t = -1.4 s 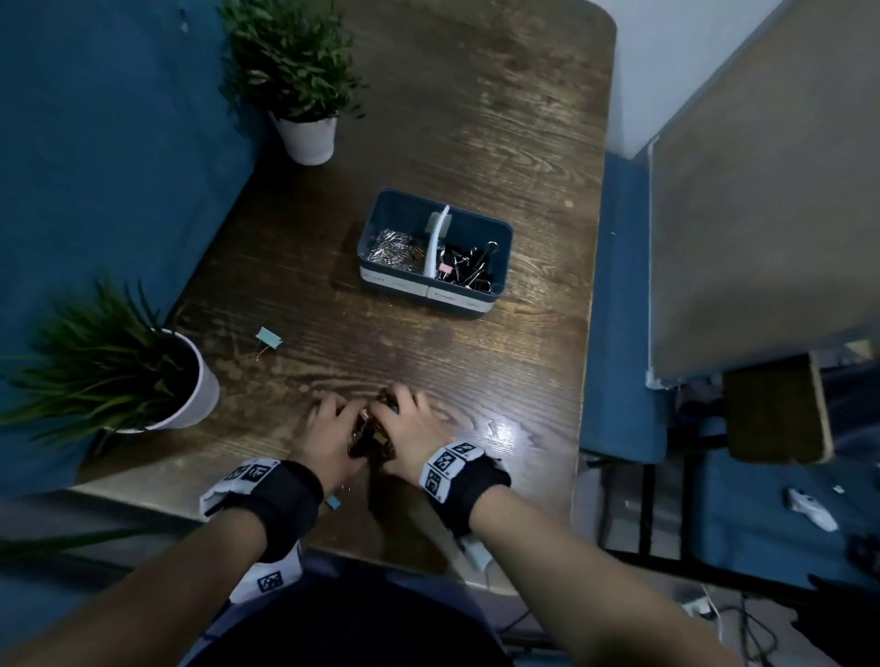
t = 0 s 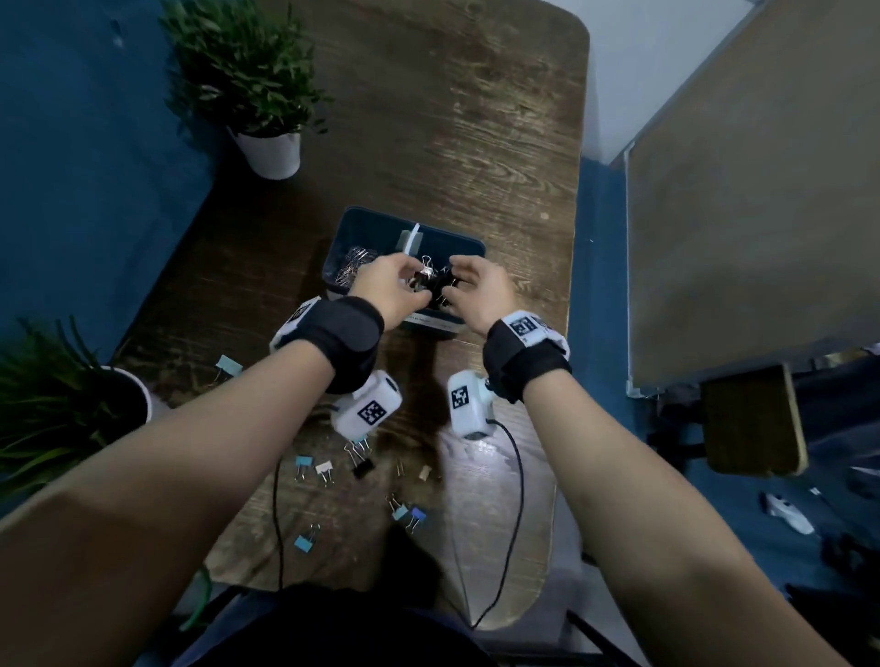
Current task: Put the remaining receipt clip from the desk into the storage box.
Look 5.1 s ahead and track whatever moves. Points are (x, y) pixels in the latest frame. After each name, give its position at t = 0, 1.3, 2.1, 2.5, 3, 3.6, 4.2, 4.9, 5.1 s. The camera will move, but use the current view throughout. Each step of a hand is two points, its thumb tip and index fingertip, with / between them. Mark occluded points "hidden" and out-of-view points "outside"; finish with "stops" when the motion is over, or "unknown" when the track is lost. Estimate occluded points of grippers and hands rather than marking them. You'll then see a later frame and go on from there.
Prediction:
small teal binder clip: (303, 543) (303, 543) (303, 543) (303, 543) (301, 545) (329, 483) (334, 473) (336, 470) (340, 467)
small teal binder clip: (303, 462) (317, 476) hidden hidden hidden hidden hidden hidden hidden
small blue binder clip: (417, 516) hidden hidden (459, 293) (458, 304) stops
bunch of black and pastel binder clips: (360, 465) (360, 465) (360, 465) (360, 465) (360, 465) (360, 444) (354, 450) (358, 450) (363, 446)
small gold binder clip: (425, 472) (425, 472) (425, 472) (425, 472) (407, 481) hidden hidden hidden hidden
left hand: (433, 293)/(423, 267) (323, 482)/(328, 472) (384, 300)/(388, 288) (386, 293)/(387, 273) (305, 573)/(341, 485) (329, 487)/(336, 472) (341, 472)/(351, 446) (344, 468)/(360, 434) (345, 468)/(355, 430)
right hand: (444, 293)/(451, 263) (416, 497)/(412, 478) (447, 338)/(451, 326) (446, 298)/(454, 278) (411, 486)/(406, 465) (356, 463)/(375, 399) (353, 474)/(361, 429) (361, 461)/(354, 434) (356, 451)/(364, 434)

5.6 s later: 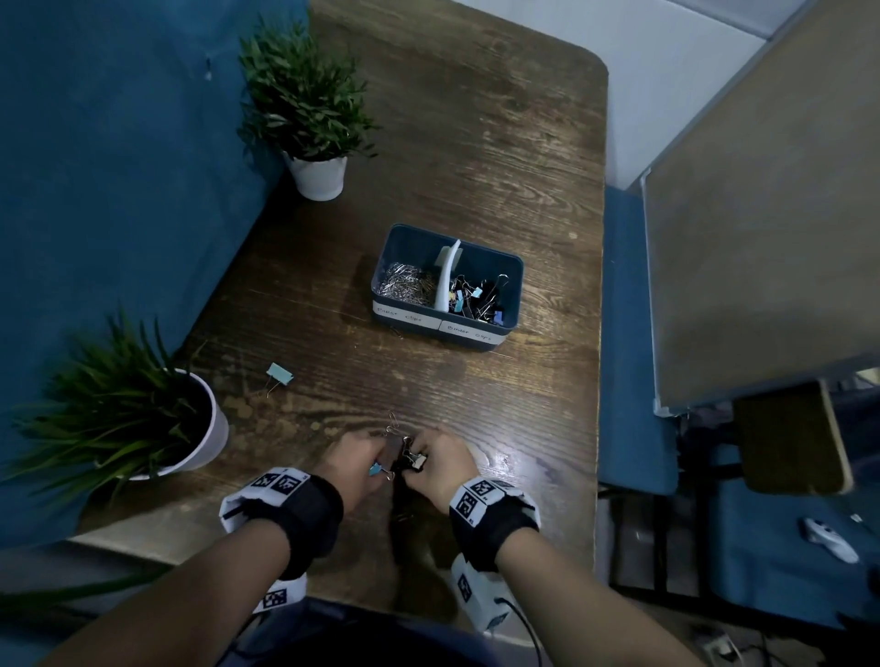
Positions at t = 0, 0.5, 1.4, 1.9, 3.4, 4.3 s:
large mint binder clip: (279, 374) (279, 374) (279, 374) (288, 376) (486, 297) (486, 297)
bunch of black and pastel binder clips: (408, 458) (409, 442) (485, 286) hidden hidden hidden
left hand: (386, 466)/(385, 455) (381, 467)/(382, 459) (473, 274)/(465, 261) (304, 392)/(285, 360) (366, 466)/(369, 423) (361, 444)/(364, 410)
right hand: (405, 468)/(410, 452) (412, 465)/(411, 448) (482, 292)/(485, 277) (402, 447)/(401, 424) (477, 529)/(479, 496) (398, 385)/(397, 356)

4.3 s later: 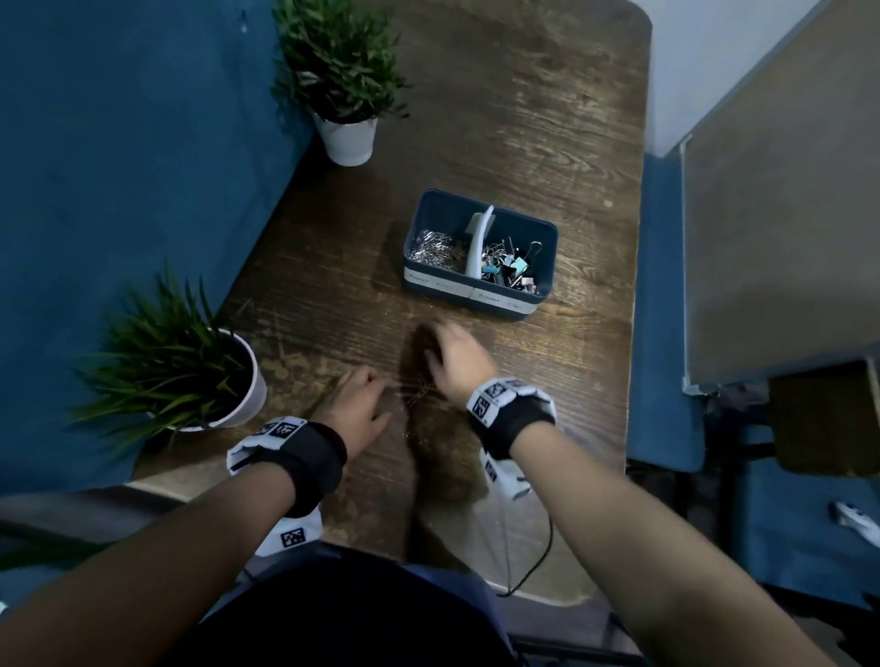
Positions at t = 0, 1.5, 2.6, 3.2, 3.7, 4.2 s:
few silver paper clips: hidden (416, 434) hidden hidden hidden (438, 228)
left hand: (392, 407)/(395, 375) (410, 426)/(422, 409) (401, 401)/(402, 402) (397, 412)/(395, 409) (397, 330)/(395, 327) (443, 229)/(437, 220)
right hand: (429, 352)/(428, 322) (433, 466)/(442, 414) (432, 390)/(434, 373) (425, 390)/(433, 378) (450, 369)/(449, 356) (458, 229)/(468, 225)

